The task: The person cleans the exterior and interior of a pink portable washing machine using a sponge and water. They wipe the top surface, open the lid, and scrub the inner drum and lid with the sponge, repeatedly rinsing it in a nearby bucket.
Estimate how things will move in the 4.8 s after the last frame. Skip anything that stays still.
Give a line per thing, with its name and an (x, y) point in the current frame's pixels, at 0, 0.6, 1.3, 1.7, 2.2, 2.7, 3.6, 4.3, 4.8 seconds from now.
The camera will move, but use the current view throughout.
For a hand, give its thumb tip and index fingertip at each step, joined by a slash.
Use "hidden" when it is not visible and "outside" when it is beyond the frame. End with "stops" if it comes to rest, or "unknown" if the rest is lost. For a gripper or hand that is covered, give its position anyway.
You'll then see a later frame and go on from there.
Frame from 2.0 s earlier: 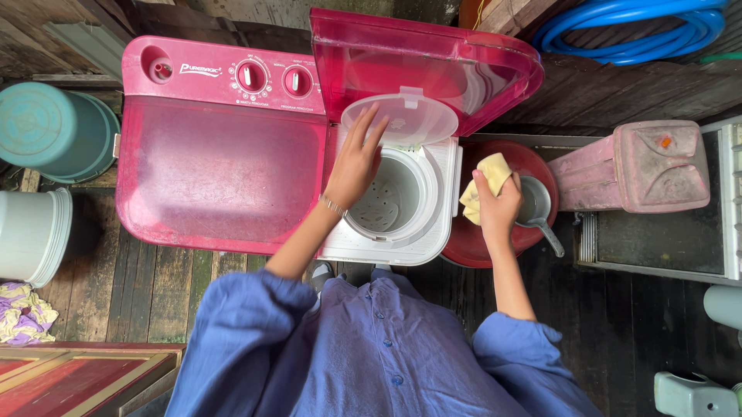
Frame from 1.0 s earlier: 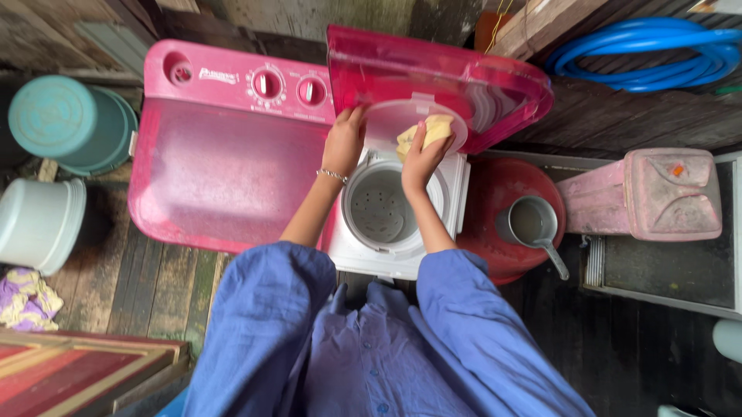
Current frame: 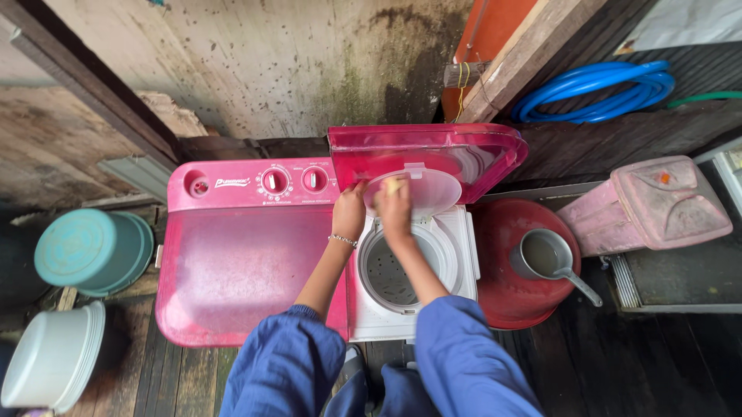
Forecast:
yellow sponge cloth: (392, 188) (380, 186) (401, 189) (414, 189) (425, 186) (388, 190) (391, 194) (375, 201) (377, 203)
right hand: (382, 187)/(385, 182) (371, 189)/(372, 185) (392, 189)/(396, 182) (408, 191)/(410, 178) (421, 190)/(428, 172) (384, 201)/(384, 179) (394, 191)/(395, 182) (364, 207)/(365, 194) (372, 213)/(368, 197)

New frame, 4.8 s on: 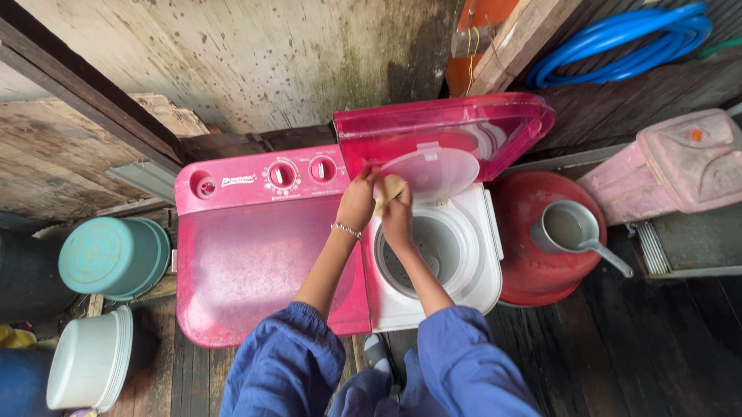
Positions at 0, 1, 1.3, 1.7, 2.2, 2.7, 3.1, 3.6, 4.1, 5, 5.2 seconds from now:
yellow sponge cloth: (391, 190) (385, 187) (395, 183) (388, 191) (413, 189) (430, 184) (442, 175) (435, 168) (440, 170) stops
right hand: (385, 200)/(381, 184) (384, 201)/(383, 189) (394, 199)/(389, 180) (392, 204)/(391, 189) (413, 201)/(408, 185) (426, 188)/(426, 179) (440, 186)/(440, 165) (429, 167)/(444, 153) (436, 170)/(445, 157) (432, 169)/(449, 156) (433, 171)/(446, 161)

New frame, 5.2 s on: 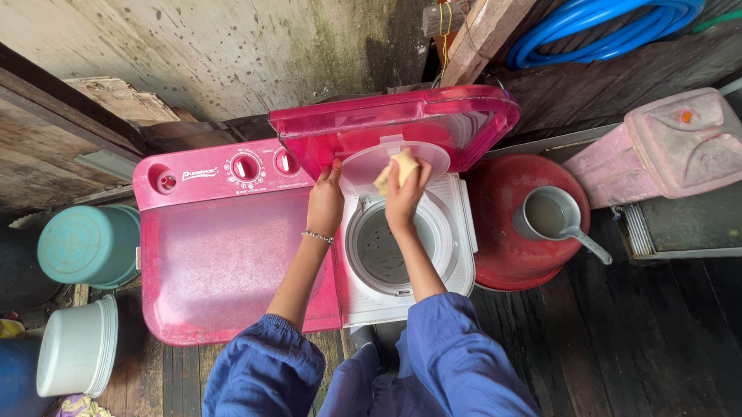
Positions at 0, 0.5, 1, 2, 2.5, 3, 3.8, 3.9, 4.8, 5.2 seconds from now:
yellow sponge cloth: (399, 168) (407, 177) (407, 171) (435, 169) (433, 171) (423, 179) (408, 168) (392, 172) (415, 170) (385, 183)
right hand: (394, 164)/(407, 153) (404, 168)/(409, 162) (405, 166)/(409, 154) (441, 158)/(445, 156) (430, 164)/(440, 159) (414, 172)/(424, 168) (402, 167)/(415, 156) (384, 175)/(395, 164) (409, 170)/(416, 159) (381, 191)/(382, 178)

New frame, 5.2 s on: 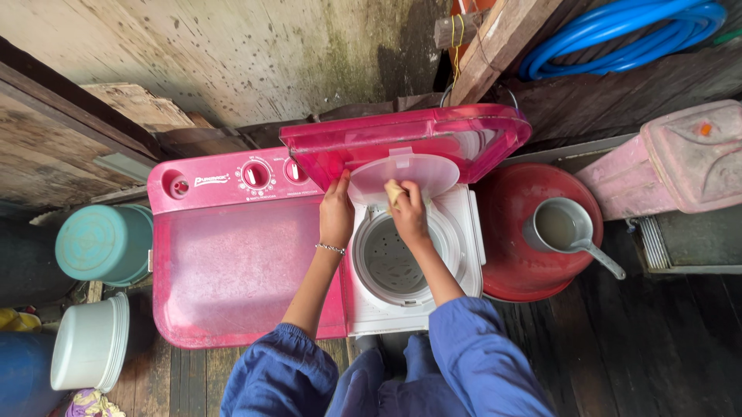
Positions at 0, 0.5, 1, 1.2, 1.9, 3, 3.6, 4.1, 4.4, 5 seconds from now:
yellow sponge cloth: (394, 191) (399, 189) (397, 198) (407, 182) (426, 181) (443, 185) (439, 176) (438, 180) (425, 203) (423, 198)
right hand: (390, 199)/(392, 186) (394, 196)/(397, 185) (394, 202)/(395, 193) (400, 187)/(408, 183) (421, 182)/(430, 173) (445, 178)/(449, 175) (440, 169)/(450, 162) (438, 174)/(448, 171) (436, 190)/(439, 189) (434, 184)/(437, 184)

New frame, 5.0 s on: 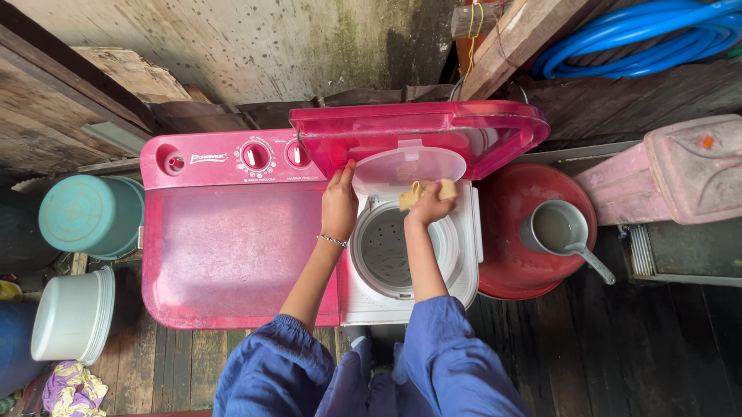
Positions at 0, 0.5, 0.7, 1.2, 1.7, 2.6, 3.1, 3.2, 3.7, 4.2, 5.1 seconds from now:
yellow sponge cloth: (427, 193) (439, 195) (427, 191) (441, 181) (439, 190) (429, 194) (414, 195) (423, 189) (408, 191) (395, 191) (388, 198)
right hand: (439, 181)/(443, 180) (447, 184)/(457, 185) (420, 187)/(430, 182) (435, 178)/(447, 174) (433, 186)/(444, 182) (423, 195)/(431, 193) (410, 202)/(416, 197) (418, 193)/(423, 191) (404, 198)/(408, 193) (396, 196)/(394, 194) (381, 204)/(379, 201)

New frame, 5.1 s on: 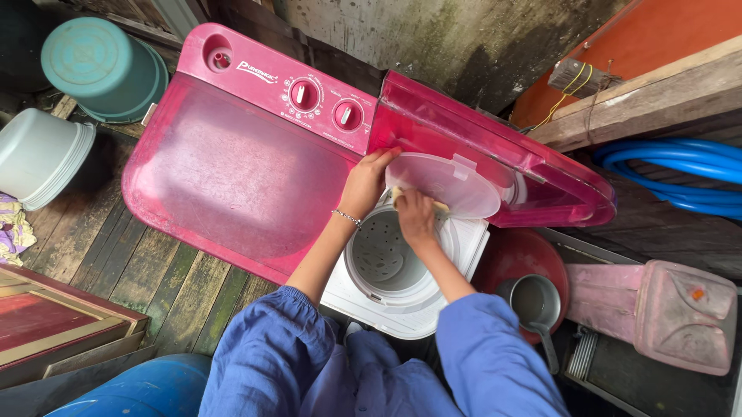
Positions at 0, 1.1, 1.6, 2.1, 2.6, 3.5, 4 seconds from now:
yellow sponge cloth: (408, 198) (400, 194) (391, 187) (389, 171) (389, 173) (408, 170) (410, 170)
right hand: (399, 200)/(399, 197) (393, 196)/(395, 192) (390, 196)/(393, 191) (384, 174)/(386, 165) (386, 178)/(387, 170) (405, 170)/(411, 160) (411, 166)/(414, 156)

